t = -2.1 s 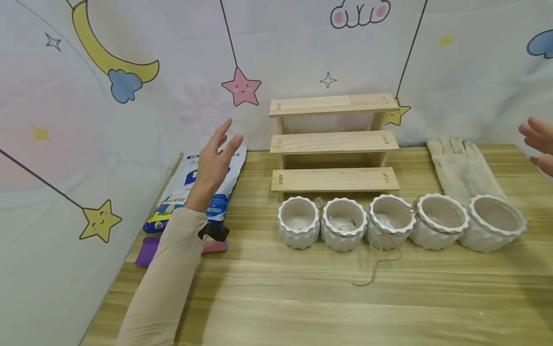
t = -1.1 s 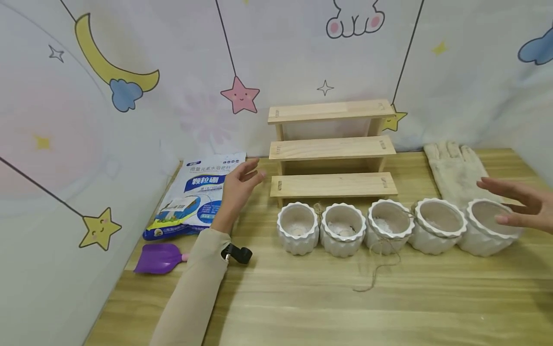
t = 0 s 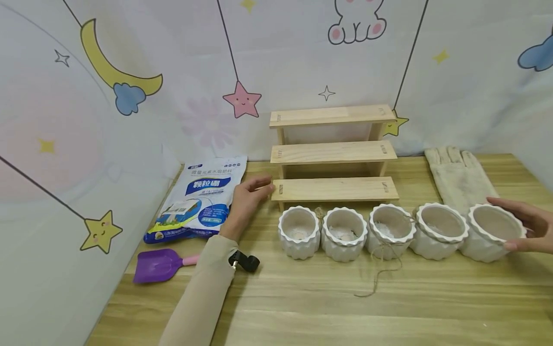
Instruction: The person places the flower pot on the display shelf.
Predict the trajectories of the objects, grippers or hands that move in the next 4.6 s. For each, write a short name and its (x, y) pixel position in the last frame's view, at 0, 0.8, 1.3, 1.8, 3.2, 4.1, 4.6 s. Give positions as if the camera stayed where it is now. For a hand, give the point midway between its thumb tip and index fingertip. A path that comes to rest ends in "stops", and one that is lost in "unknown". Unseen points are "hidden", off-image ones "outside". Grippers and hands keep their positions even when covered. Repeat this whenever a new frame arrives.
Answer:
white ribbed ceramic flower pot: (492, 233) (493, 232) (492, 232) (493, 232) (500, 197) (439, 150) (404, 132)
right hand: (485, 219) (485, 226) (486, 226) (486, 226) (496, 190) (437, 137) (403, 123)

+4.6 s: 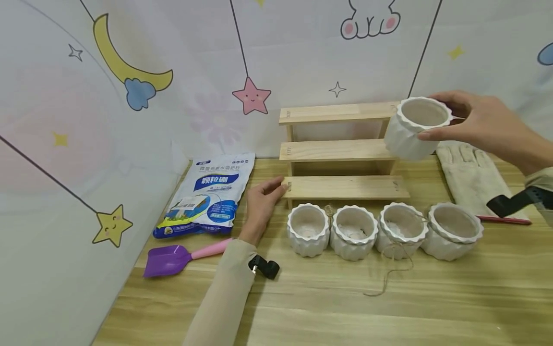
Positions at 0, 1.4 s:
white ribbed ceramic flower pot: (417, 129) (342, 99)
right hand: (416, 120) (336, 91)

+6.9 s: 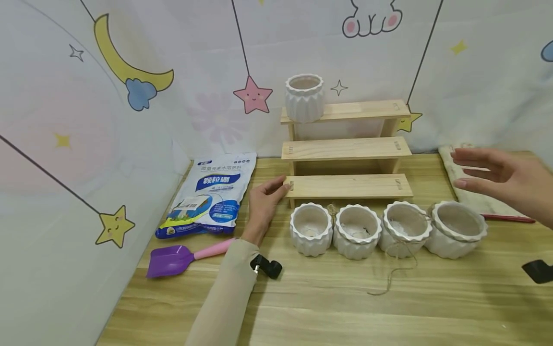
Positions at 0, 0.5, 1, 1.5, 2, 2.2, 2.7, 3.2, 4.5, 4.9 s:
white flower pot with twine around rim: (455, 230) (455, 230) (455, 230) (455, 230) (456, 229) (455, 230) (456, 229) (456, 228) (457, 196) (452, 177)
right hand: (445, 167) (454, 191) (450, 210) (448, 213) (450, 217) (450, 218) (450, 219) (450, 217) (455, 185) (450, 168)

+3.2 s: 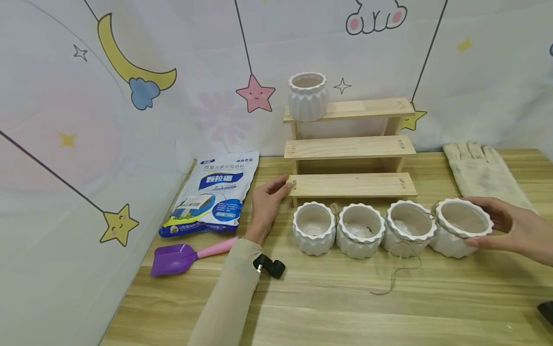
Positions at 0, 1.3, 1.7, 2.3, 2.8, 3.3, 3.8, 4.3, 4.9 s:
white flower pot with twine around rim: (461, 228) (463, 195) (457, 176) (433, 149) (415, 128) (398, 113) (378, 102) (363, 96) (356, 91)
right hand: (455, 217) (460, 184) (456, 167) (432, 142) (416, 121) (399, 105) (377, 93) (361, 86) (352, 81)

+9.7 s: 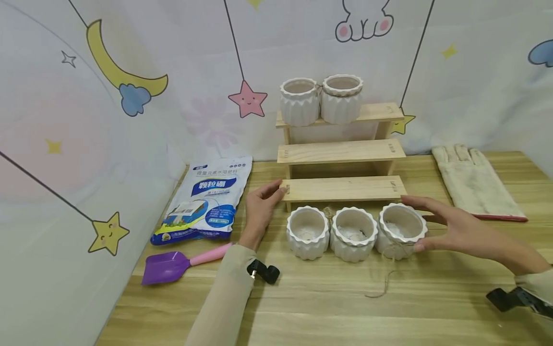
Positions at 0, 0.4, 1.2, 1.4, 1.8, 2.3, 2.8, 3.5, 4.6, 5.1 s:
white flower pot with trailing twine bow: (401, 231) (402, 231) (401, 231) (402, 230) (401, 230) (404, 221) (407, 197) (409, 155) (395, 103) (394, 95)
right hand: (399, 220) (400, 223) (396, 223) (395, 224) (395, 223) (399, 215) (405, 191) (408, 149) (393, 96) (392, 88)

